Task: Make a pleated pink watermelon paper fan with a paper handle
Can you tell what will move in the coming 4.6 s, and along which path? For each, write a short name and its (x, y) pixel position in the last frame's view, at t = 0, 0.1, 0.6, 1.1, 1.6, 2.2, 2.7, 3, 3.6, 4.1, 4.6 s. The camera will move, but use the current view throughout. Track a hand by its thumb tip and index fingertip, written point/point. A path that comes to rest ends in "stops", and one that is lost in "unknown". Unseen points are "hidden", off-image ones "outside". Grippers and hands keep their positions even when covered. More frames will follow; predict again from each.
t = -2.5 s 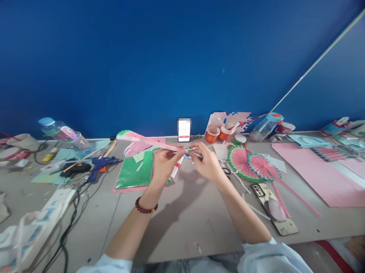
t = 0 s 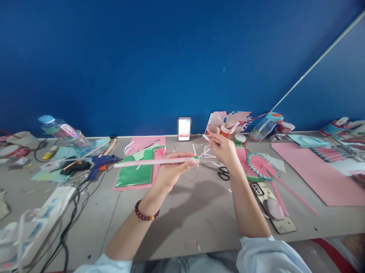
pleated pink paper strip with green tips: (156, 162) (156, 162) (163, 155) (161, 153) (164, 149) (180, 154) (201, 184) (200, 182) (206, 182) (206, 171) (195, 157)
roll of white double-sided tape: (210, 140) (216, 140) (219, 145) hidden hidden hidden (223, 149) stops
left hand: (197, 162)/(194, 156) (196, 162)/(194, 155) (195, 159)/(193, 157) (192, 155)/(189, 154) (181, 146)/(181, 145) (170, 141)/(168, 146) (197, 163)/(193, 167) (199, 162)/(196, 162) (195, 158)/(195, 159) (195, 157)/(193, 154) (191, 153)/(191, 152)
right hand: (212, 141)/(207, 137) (215, 142)/(211, 138) (219, 149)/(216, 147) (201, 149)/(199, 145) (196, 152)/(194, 152) (199, 157)/(200, 157) (192, 152)/(190, 149) stops

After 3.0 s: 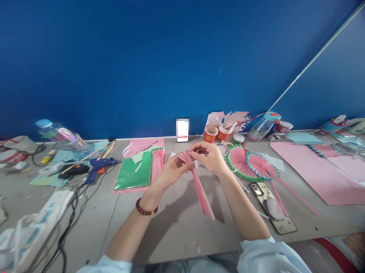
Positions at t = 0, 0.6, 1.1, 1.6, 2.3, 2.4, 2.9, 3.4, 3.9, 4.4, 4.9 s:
pleated pink paper strip with green tips: (198, 184) (204, 183) (203, 172) (192, 158) (189, 154) (189, 154) (188, 153) (187, 152) stops
left hand: (196, 163)/(194, 163) (192, 159)/(193, 160) (192, 158)/(190, 155) (188, 154)/(187, 154) (188, 156)/(191, 151) (188, 156)/(191, 151) (186, 154)/(186, 147) (185, 155)/(180, 145) (184, 154)/(178, 146) stops

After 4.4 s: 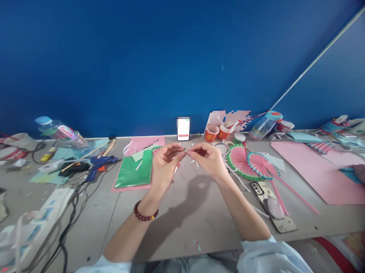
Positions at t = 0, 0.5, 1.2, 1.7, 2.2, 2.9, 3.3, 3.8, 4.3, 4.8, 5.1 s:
pleated pink paper strip with green tips: (186, 151) (186, 151) (186, 152) (187, 152) (187, 152) (188, 154) (185, 151) (148, 134) (164, 156) (182, 171) (179, 170)
white tape backing strip: hidden hidden hidden hidden hidden (191, 154) (193, 145) (209, 134) (217, 144) hidden hidden
left hand: (186, 153)/(179, 145) (184, 153)/(178, 146) (184, 153)/(179, 150) (184, 154)/(180, 150) (185, 155)/(180, 151) (184, 154)/(178, 148) (166, 143)/(159, 139) (118, 133)/(106, 132) (136, 138)/(127, 132) (164, 146)/(159, 139) (159, 145)/(155, 137)
right hand: (188, 152)/(188, 152) (190, 152)/(185, 152) (191, 153)/(184, 154) (192, 153)/(185, 155) (193, 153)/(186, 155) (195, 153)/(190, 155) (202, 144)/(200, 144) (231, 134)/(229, 133) (220, 138)/(220, 140) (178, 162)/(175, 165) (178, 156)/(175, 161)

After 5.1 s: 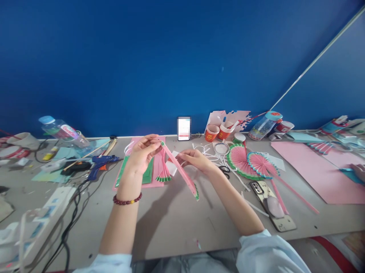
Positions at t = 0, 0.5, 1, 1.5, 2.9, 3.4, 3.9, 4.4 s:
pleated pink paper strip with green tips: (180, 168) (159, 170) (161, 173) (172, 170) (177, 168) (175, 165) (168, 156) (178, 158)
pleated pink paper piece with green tips: (163, 165) (162, 160) (174, 159) (197, 162) (193, 170) (202, 172) (209, 173) (193, 164)
left hand: (160, 144)/(156, 137) (136, 143)/(131, 134) (142, 146)/(139, 136) (152, 145)/(148, 138) (163, 147)/(158, 142) (156, 143)/(151, 139) (145, 140)/(139, 135) (164, 145)/(161, 142)
right hand: (179, 155)/(176, 161) (158, 155)/(164, 148) (169, 146)/(170, 143) (194, 151)/(192, 146) (190, 157)/(186, 155) (200, 161)/(193, 163) (200, 162)/(191, 147) (187, 165)/(179, 151)

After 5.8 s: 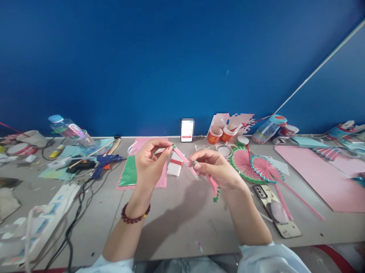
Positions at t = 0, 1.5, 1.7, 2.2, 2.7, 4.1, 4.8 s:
pleated pink paper strip with green tips: (185, 161) (188, 156) (188, 155) (190, 158) (190, 159) (196, 158) (204, 153)
pleated pink paper piece with green tips: (208, 175) (206, 177) (205, 176) (206, 176) (207, 178) (202, 163) (205, 158)
left hand: (172, 147)/(168, 145) (178, 153)/(175, 150) (181, 156)/(179, 153) (183, 161)/(185, 159) (184, 162)/(184, 159) (192, 166)/(184, 149) (182, 161)/(171, 148)
right hand: (193, 166)/(190, 160) (190, 162)/(190, 160) (189, 162)/(191, 158) (192, 162)/(194, 160) (191, 163)/(195, 160) (194, 160)/(197, 163) (195, 162)/(195, 162)

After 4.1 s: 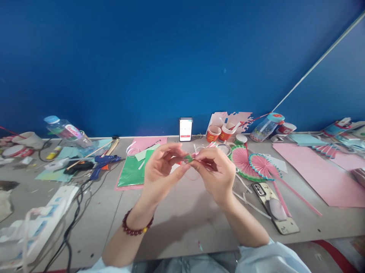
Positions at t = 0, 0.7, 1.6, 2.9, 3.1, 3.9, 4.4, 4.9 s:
pleated pink paper strip with green tips: (194, 157) (201, 151) (203, 153) (197, 152) (197, 152) (196, 152) (193, 153) (188, 152)
pleated pink paper piece with green tips: (200, 162) (203, 157) (205, 159) (199, 157) (199, 157) (198, 156) (194, 155) (189, 155)
left hand: (189, 165)/(182, 148) (179, 160)/(168, 147) (178, 161)/(171, 153) (183, 158)/(183, 153) (183, 158)/(183, 153) (180, 159)/(180, 153) (184, 165)/(183, 150) (180, 154)/(183, 151)
right hand: (192, 159)/(195, 162) (192, 160)/(192, 160) (194, 157)/(192, 154) (195, 156)/(195, 158) (196, 155)/(196, 156) (194, 155)/(195, 149) (194, 153)/(191, 156) (193, 155)/(192, 152)

